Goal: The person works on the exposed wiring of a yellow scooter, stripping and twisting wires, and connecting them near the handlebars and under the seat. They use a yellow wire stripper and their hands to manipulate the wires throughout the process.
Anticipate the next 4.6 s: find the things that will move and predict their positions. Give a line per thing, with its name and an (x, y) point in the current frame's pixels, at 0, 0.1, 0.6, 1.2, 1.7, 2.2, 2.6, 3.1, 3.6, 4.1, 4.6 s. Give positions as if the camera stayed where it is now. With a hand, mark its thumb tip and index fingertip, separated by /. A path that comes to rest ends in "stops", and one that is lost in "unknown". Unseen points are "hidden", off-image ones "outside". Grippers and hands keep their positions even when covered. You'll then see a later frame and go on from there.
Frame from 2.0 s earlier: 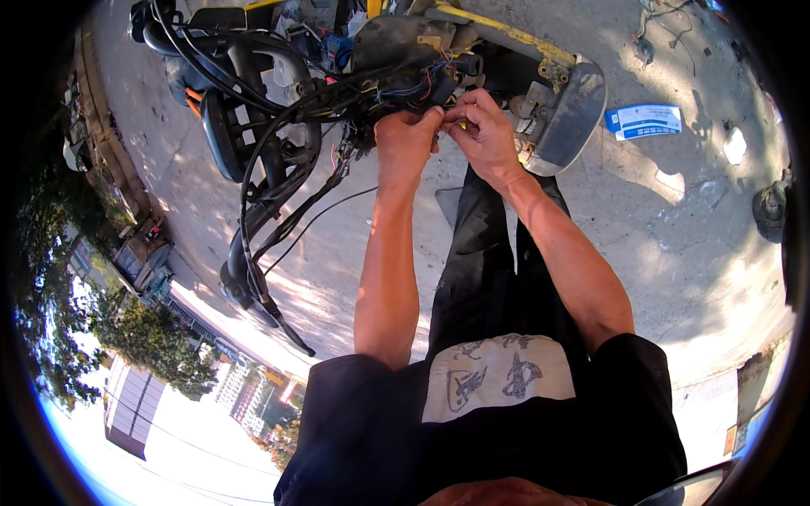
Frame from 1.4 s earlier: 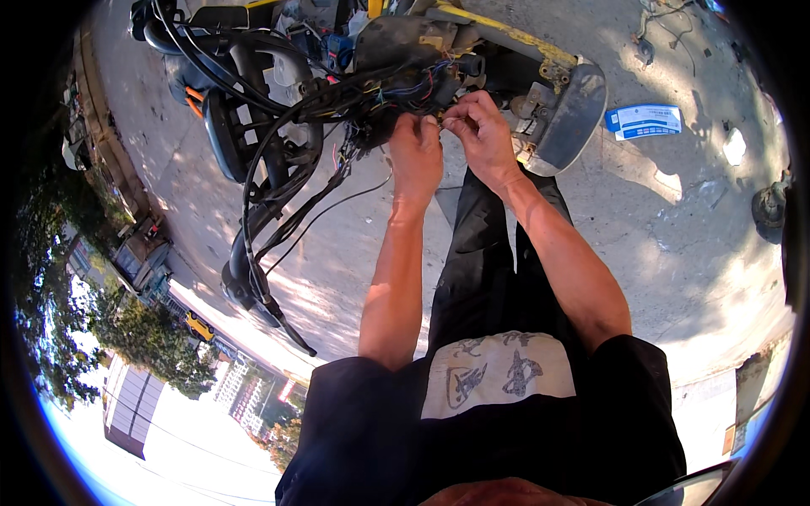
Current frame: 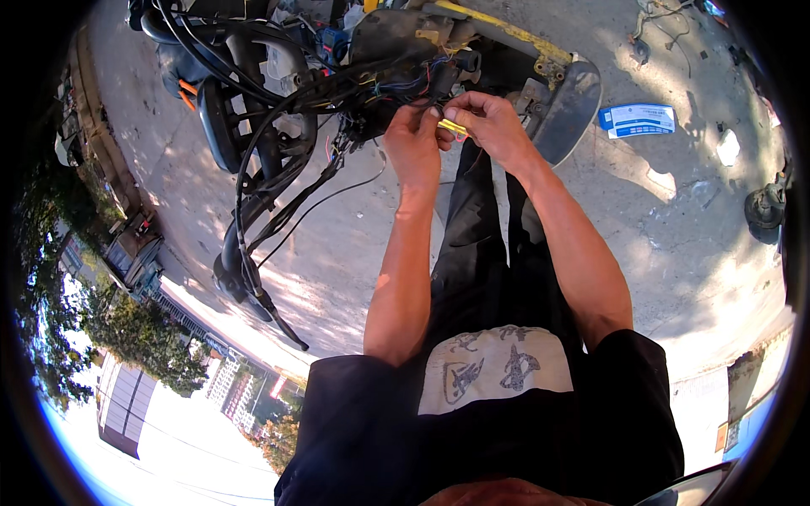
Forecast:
right hand: (450, 116)/(448, 114) (448, 115)/(446, 111) (449, 114)/(447, 106) (448, 112)/(448, 109) (450, 112)/(453, 107) (443, 112)/(439, 103) (442, 109)/(445, 110) (447, 111)/(449, 111) (454, 115)/(457, 106) (460, 112)/(466, 104) (464, 101)/(460, 104)

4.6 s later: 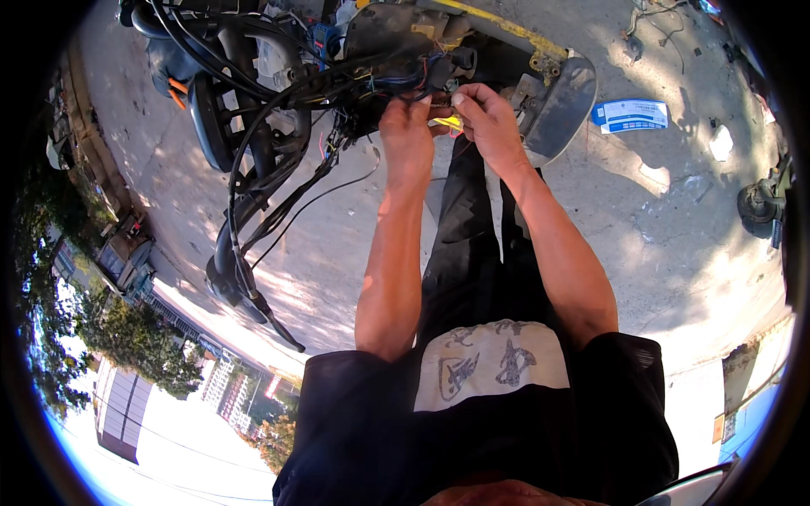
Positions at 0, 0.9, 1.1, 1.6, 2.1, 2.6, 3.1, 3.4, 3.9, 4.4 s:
thin scooter wires: (442, 101) (432, 103) (431, 103) (432, 95) (420, 86) (421, 78) (416, 75) (421, 71) (408, 74) (402, 70)
left hand: (426, 96)/(435, 91) (424, 101)/(425, 101) (425, 100)/(427, 99) (419, 101)/(425, 100) (413, 99)/(409, 85) (420, 92)/(408, 81) (418, 86)/(398, 74) (417, 81)/(393, 78) (402, 78)/(385, 75) (393, 76)/(381, 73)
right hand: (459, 97)/(454, 99) (442, 115)/(442, 107) (442, 112)/(441, 103) (444, 110)/(445, 99) (433, 85)/(429, 75) (428, 81)/(420, 68) (419, 80)/(418, 62) (417, 79)/(421, 60) (414, 80)/(414, 61) (417, 75)/(409, 66)

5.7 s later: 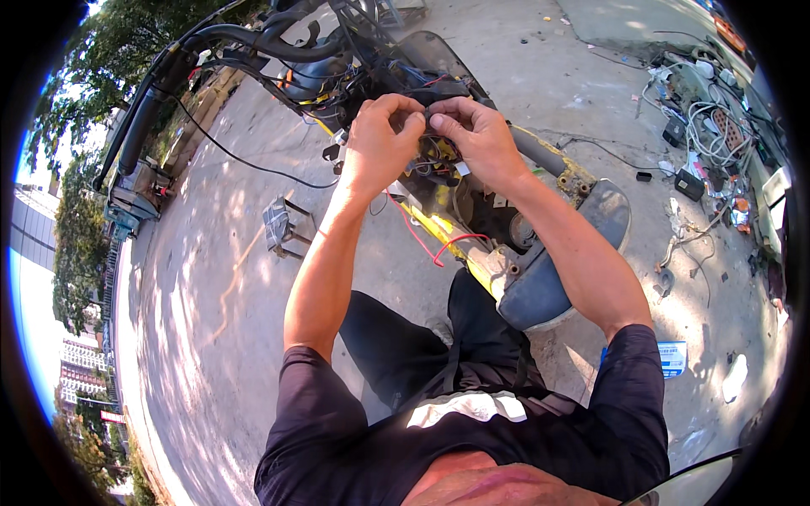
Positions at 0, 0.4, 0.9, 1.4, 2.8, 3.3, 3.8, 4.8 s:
thin scooter wires: (427, 116) (434, 114) (429, 111) (432, 111) (436, 117) (435, 117) (440, 123) (446, 120)
left hand: (419, 117)/(415, 110) (424, 116)/(416, 114) (423, 113)/(415, 113) (423, 111)/(410, 109) (435, 129)/(426, 107) (433, 130)/(426, 112) (431, 133)/(428, 123) (438, 134)/(434, 122)
right hand: (435, 119)/(429, 114) (436, 119)/(430, 111) (443, 116)/(432, 108) (446, 110)/(434, 105) (443, 117)/(436, 113) (443, 116)/(441, 122) (450, 117)/(451, 128) (460, 91)/(458, 100)

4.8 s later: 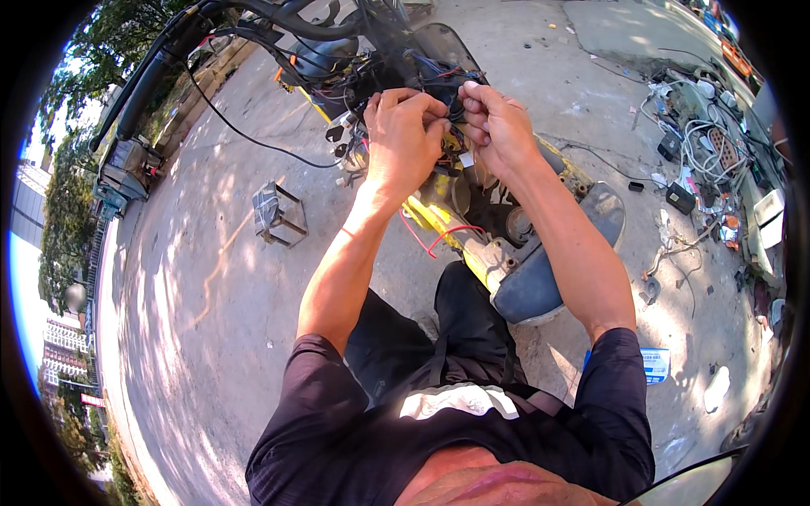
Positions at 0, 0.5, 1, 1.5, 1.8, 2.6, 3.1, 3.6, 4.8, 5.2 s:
thin scooter wires: (453, 111) (451, 110) (486, 123) (437, 118) (449, 112) (450, 110) (443, 117) (438, 118) (443, 118) (444, 112)
left hand: (443, 125)/(440, 112) (442, 118)/(440, 99) (480, 150)/(482, 129) (420, 118)/(416, 115) (435, 123)/(419, 114) (441, 118)/(430, 115) (442, 122)/(426, 122) (437, 126)/(424, 121) (436, 125)/(431, 119) (440, 120)/(429, 118)
right hand: (469, 84)/(466, 93) (464, 110)/(475, 115) (470, 120)/(483, 113) (449, 119)/(448, 122) (466, 103)/(468, 107) (462, 107)/(464, 112) (453, 116)/(455, 118) (447, 117)/(449, 120) (453, 120)/(453, 114) (456, 121)/(455, 114)

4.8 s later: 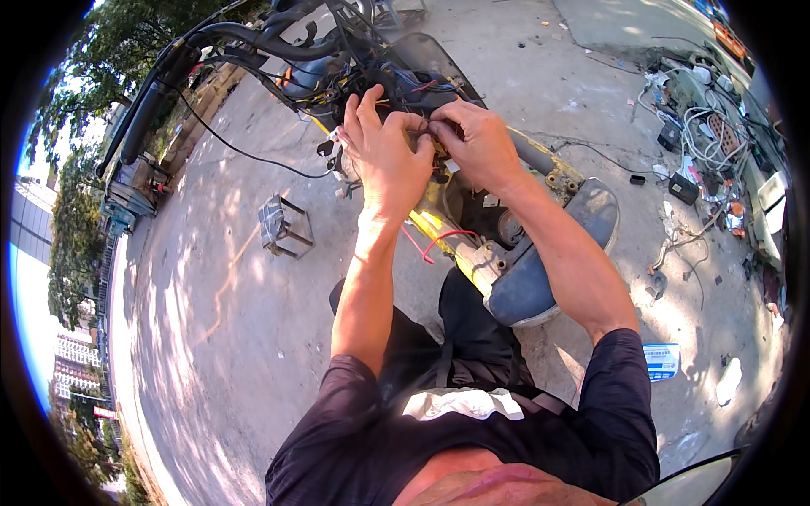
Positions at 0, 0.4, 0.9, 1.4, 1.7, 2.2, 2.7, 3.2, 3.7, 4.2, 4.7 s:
thin scooter wires: (428, 126) (428, 121) (436, 110) (426, 94) (395, 71) (383, 56) (385, 52) (383, 49) (384, 47) (380, 52) (379, 54)
left hand: (421, 133)/(416, 128) (424, 128)/(413, 127) (420, 124)/(412, 123) (395, 94)/(388, 96) (371, 65)/(364, 59) (379, 62)/(372, 57) (378, 60)/(372, 54) (376, 58)/(371, 51) (371, 47)/(364, 48) (363, 59)/(365, 48) (373, 56)/(365, 53)
right hand: (437, 127)/(437, 121) (440, 128)/(439, 121) (481, 102)/(456, 94) (473, 78)/(458, 84) (416, 70)/(414, 64) (392, 52)/(392, 47) (394, 52)/(395, 49) (394, 50)/(395, 47) (392, 56)/(390, 51) (399, 51)/(391, 51) (394, 58)/(385, 56)

